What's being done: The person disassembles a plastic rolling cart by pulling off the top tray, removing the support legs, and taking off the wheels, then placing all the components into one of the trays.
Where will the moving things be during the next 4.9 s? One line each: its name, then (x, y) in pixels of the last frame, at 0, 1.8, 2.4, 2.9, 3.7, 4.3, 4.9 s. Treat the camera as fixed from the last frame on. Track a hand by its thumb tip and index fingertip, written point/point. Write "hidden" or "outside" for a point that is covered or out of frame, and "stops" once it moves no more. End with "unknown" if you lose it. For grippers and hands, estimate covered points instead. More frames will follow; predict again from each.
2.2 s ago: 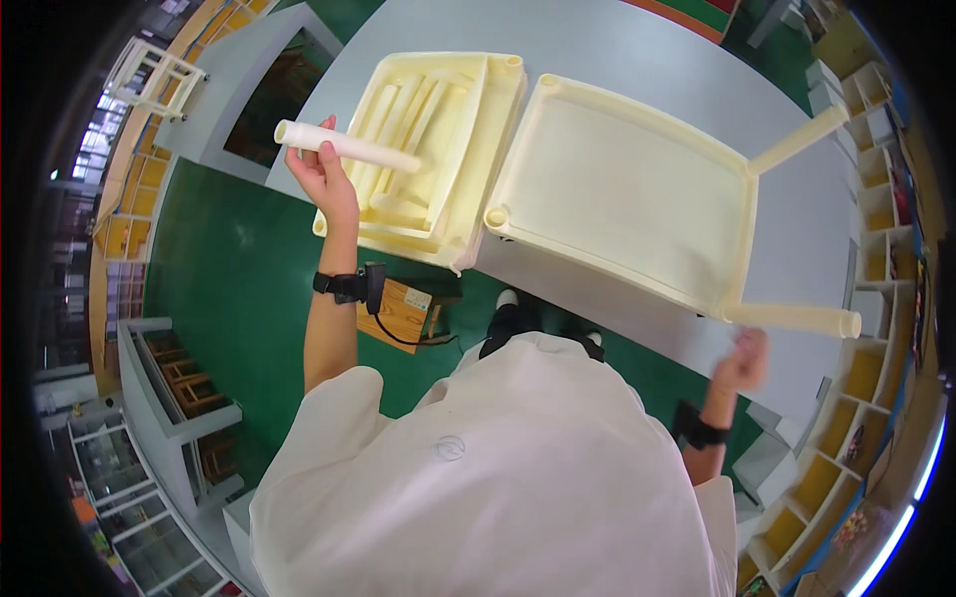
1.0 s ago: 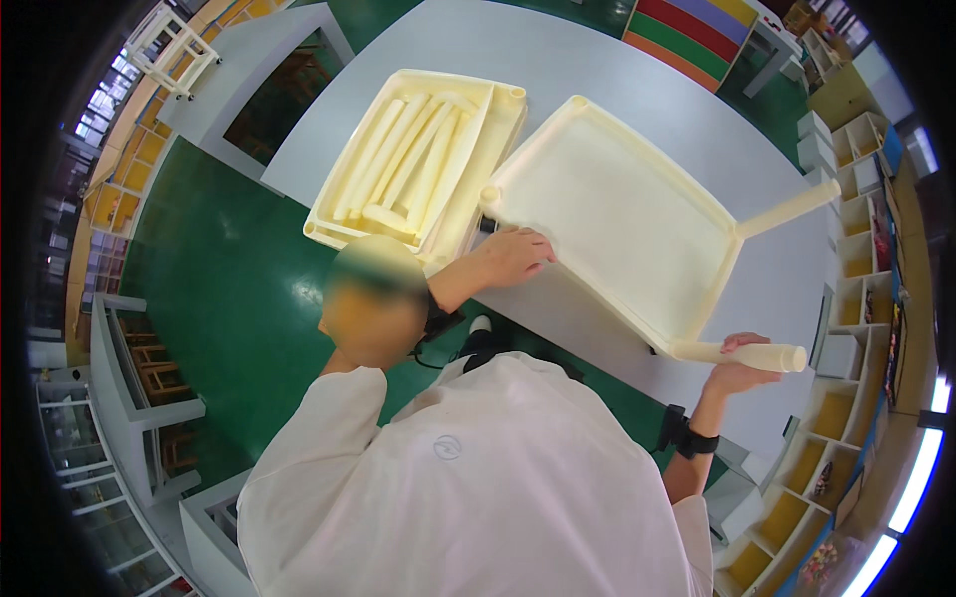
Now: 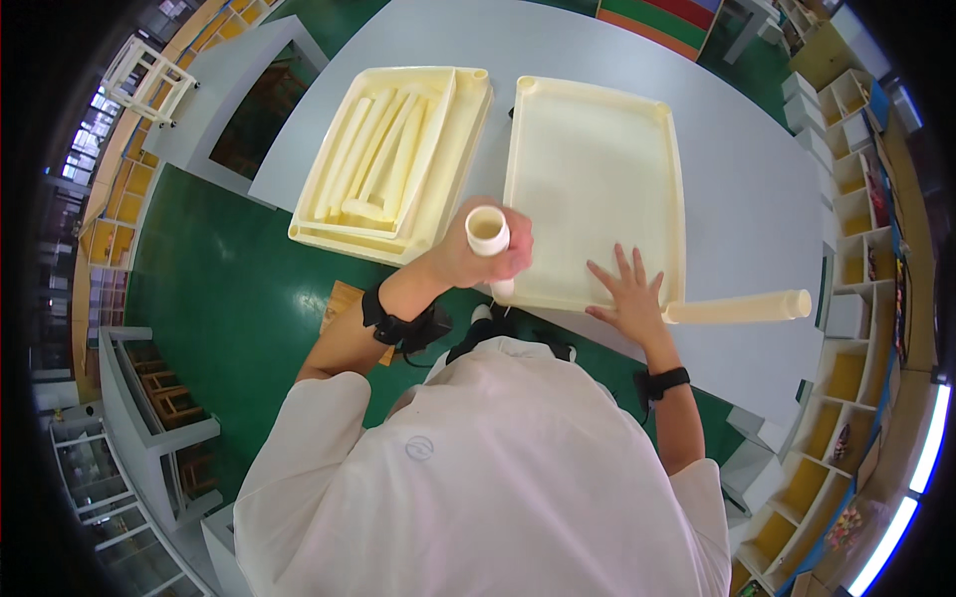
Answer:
cream wheeled base tray: (593, 194) (611, 183) (628, 176) (629, 198) (602, 211) stops
cream plastic leg tube: (493, 254) (382, 135) (370, 148) (370, 148) (370, 148) hidden hidden
cream plastic leg tube: (739, 309) (720, 298) (697, 270) (496, 171) (446, 191) (355, 124) (374, 138)
left hand: (524, 264)/(502, 263) (390, 171)/(387, 159) (712, 326)/(726, 269) (529, 146)/(516, 158) (459, 201)/(445, 201) (347, 130)/(335, 124) (392, 185)/(396, 153)
right hand: (590, 310)/(595, 265) (772, 262)/(766, 244) (634, 261)/(641, 228) (648, 295)/(662, 257) (623, 310)/(639, 271) (617, 309)/(635, 273) (731, 267)/(737, 260)

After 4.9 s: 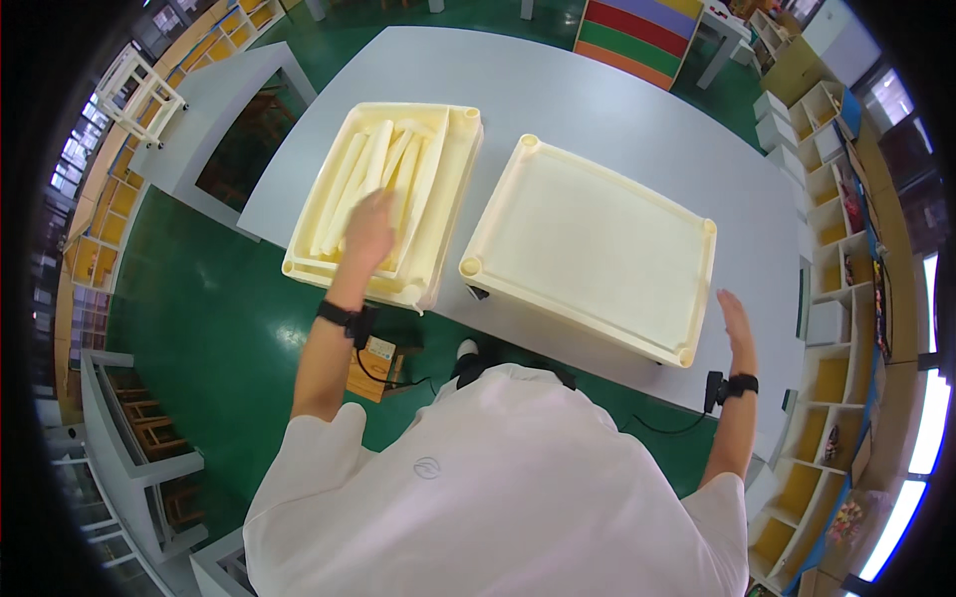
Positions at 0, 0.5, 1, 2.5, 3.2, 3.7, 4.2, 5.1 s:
cream wheeled base tray: (593, 246) (622, 219) (595, 261) (588, 281) (587, 282) (582, 280) (583, 282) (581, 296)
black and white caster wheel: hidden hidden (482, 190) (463, 302) (464, 299) (486, 180) hidden hidden
black and white caster wheel: (478, 293) (507, 221) (534, 154) (531, 162) (531, 162) (531, 162) (531, 162) (496, 183)
black and white caster wheel: hidden hidden (737, 318) (676, 378) stops
left hand: (392, 225)/(396, 194) (503, 173)/(503, 170) (462, 222)/(479, 220) (442, 318)/(442, 305) (444, 323)/(448, 314) (496, 208)/(475, 201) (464, 183)/(468, 164) (497, 199)/(500, 195)
right hand: (715, 297)/(720, 289) (743, 282)/(725, 272) (715, 337)/(702, 322) (553, 312)/(543, 289) (552, 314)/(543, 289) (555, 310)/(548, 285) (559, 314)/(549, 289) (555, 284)/(554, 254)

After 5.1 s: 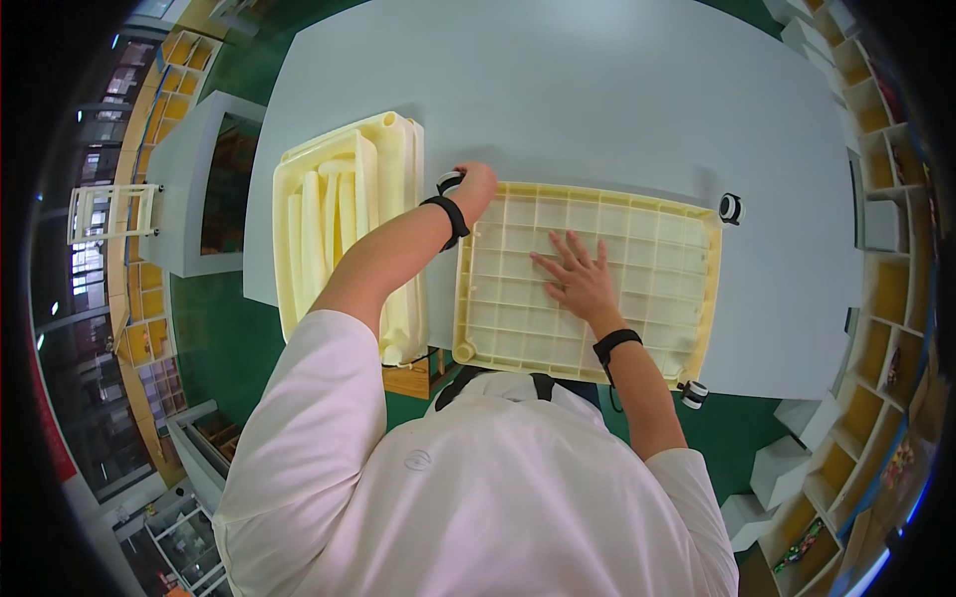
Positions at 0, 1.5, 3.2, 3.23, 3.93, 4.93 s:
cream wheeled base tray: (587, 281) (585, 277) (582, 279) (581, 280) (583, 279) (535, 315)
black and white caster wheel: (453, 182) (362, 187) (337, 274) stops
black and white caster wheel: (693, 394) (693, 394) (700, 385) (700, 385) (710, 371) (427, 316)
left hand: (462, 196)/(465, 189) (376, 204)/(361, 185) (582, 310)/(591, 278) (582, 309)/(591, 277) (584, 304)/(595, 277) (442, 328)/(427, 295)
right hand: (548, 286)/(537, 254) (542, 282)/(531, 251) (687, 369)/(687, 374) (687, 370)/(687, 375) (708, 384)/(710, 380) (516, 332)/(515, 303)

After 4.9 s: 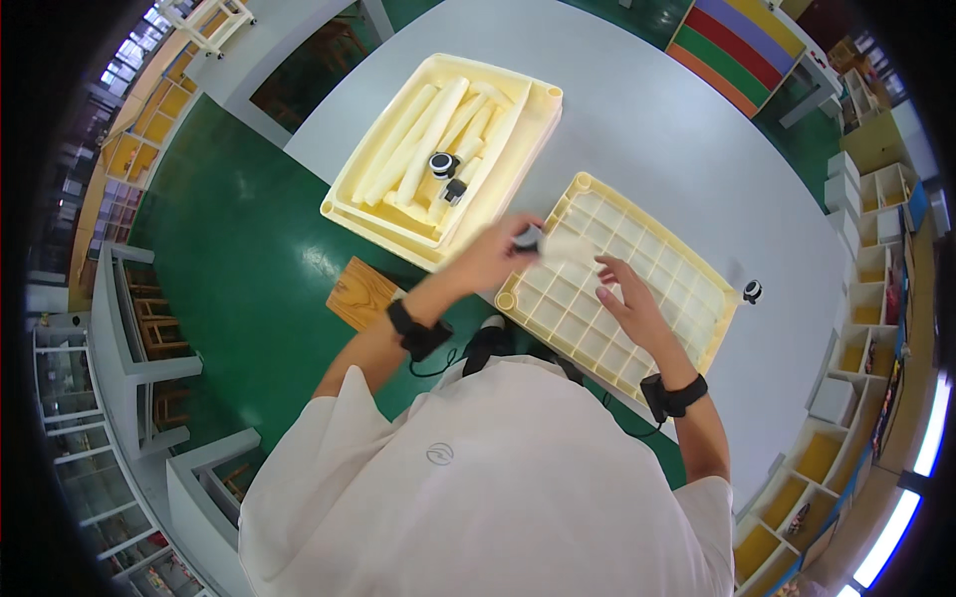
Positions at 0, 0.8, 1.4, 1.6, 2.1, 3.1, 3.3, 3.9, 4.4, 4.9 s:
cream wheeled base tray: (621, 284) (617, 296) (615, 301) (614, 297) (605, 295) stops
black and white caster wheel: (530, 239) (466, 219) (424, 207) stops
black and white caster wheel: (751, 291) (751, 291) (745, 302) (741, 302) (750, 313) (741, 309) (740, 308) (749, 315) (748, 314) (740, 306)
left hand: (535, 257)/(537, 223) (455, 190)/(440, 197) (583, 309)/(602, 289) stops
right hand: (603, 289)/(604, 269) (675, 353)/(696, 331) (720, 318)/(730, 303) (721, 311)/(723, 304) (730, 317)/(728, 310) (727, 321)/(730, 314) (729, 315)/(728, 312) stops

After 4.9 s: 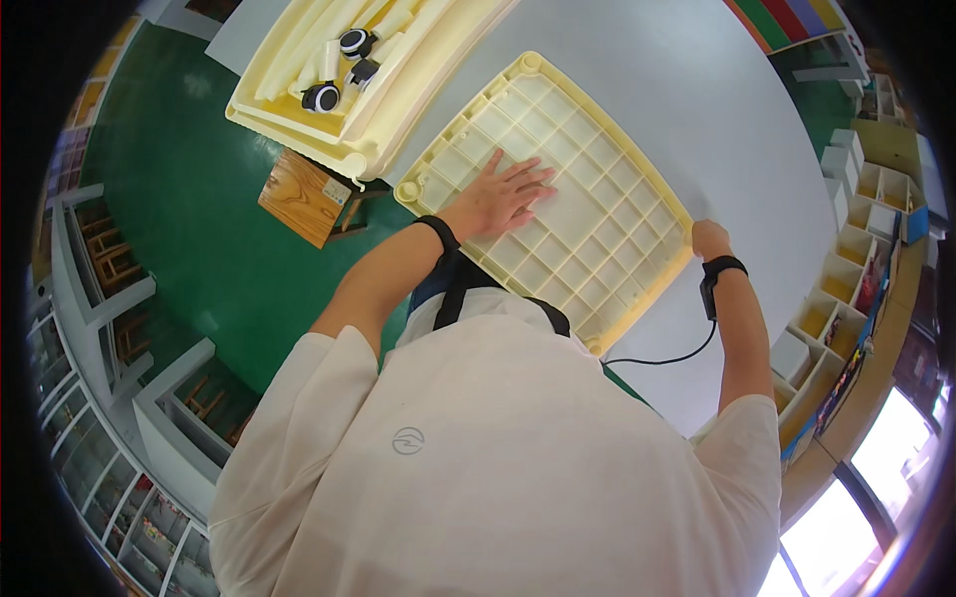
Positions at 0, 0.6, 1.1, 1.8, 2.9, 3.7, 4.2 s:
black and white caster wheel: (714, 240) (711, 239) (713, 238) (725, 239) (721, 232) (513, 152) (292, 44)
right hand: (700, 241)/(698, 240) (694, 246)/(699, 248) (696, 254)/(699, 253) (700, 244)/(702, 238) (696, 239)/(695, 239) (571, 216)/(575, 179) (620, 295)/(656, 284)

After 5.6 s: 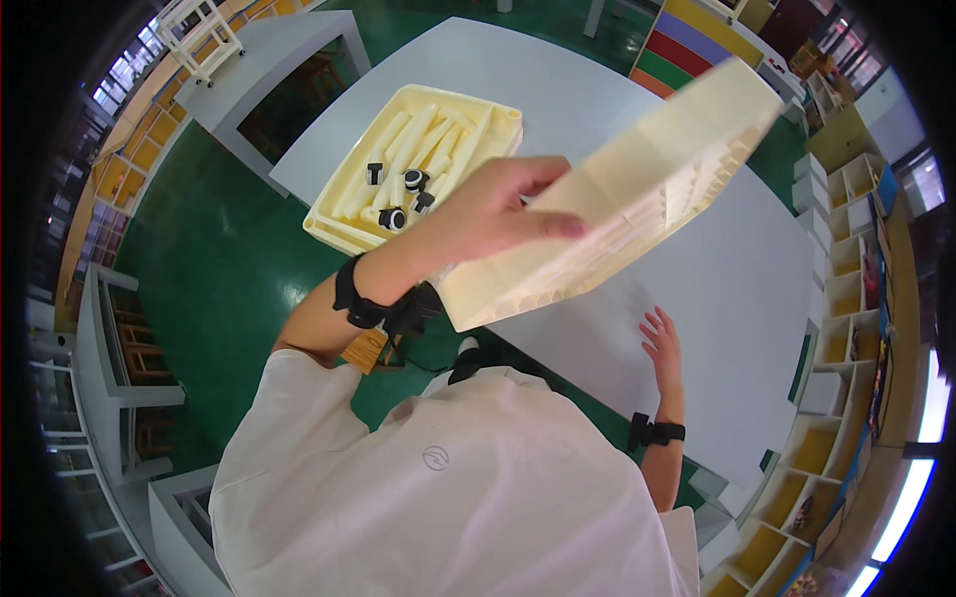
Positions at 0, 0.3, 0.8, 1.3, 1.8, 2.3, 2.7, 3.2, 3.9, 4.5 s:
cream wheeled base tray: (620, 201) (651, 249) (587, 248) (568, 251) (575, 244) (575, 244) (575, 244) (575, 244) (575, 244) hidden
black and white caster wheel: (424, 200) (424, 200) (424, 200) (424, 200) (424, 200) (441, 231) (448, 232) (448, 234) (448, 224) (447, 232)
black and white caster wheel: (415, 179) (415, 179) (415, 179) (415, 179) (415, 179) (427, 204) (435, 204) stops
black and white caster wheel: (391, 218) (391, 218) (391, 218) (391, 218) (391, 218) (409, 250) stops
black and white caster wheel: (375, 173) (375, 173) (375, 173) (375, 173) (375, 173) (383, 194) (389, 194) (389, 195) (386, 181) (389, 186)
left hand: (582, 235)/(574, 200) (605, 299)/(582, 258) (544, 329)/(550, 306) (509, 334)/(517, 323) (298, 204)/(304, 205) (349, 185)/(359, 199) (352, 185)/(363, 195) (351, 176)/(370, 189) (350, 175)/(365, 187) (359, 183)/(373, 196)
right hand: (663, 326)/(659, 308) (725, 341)/(706, 306) (664, 340)/(645, 332) (601, 364)/(607, 362) (595, 322)/(609, 331) (467, 222)/(486, 223) (474, 221)/(493, 226) (476, 227)/(485, 228) (478, 223)/(492, 220) (474, 227)/(494, 225)

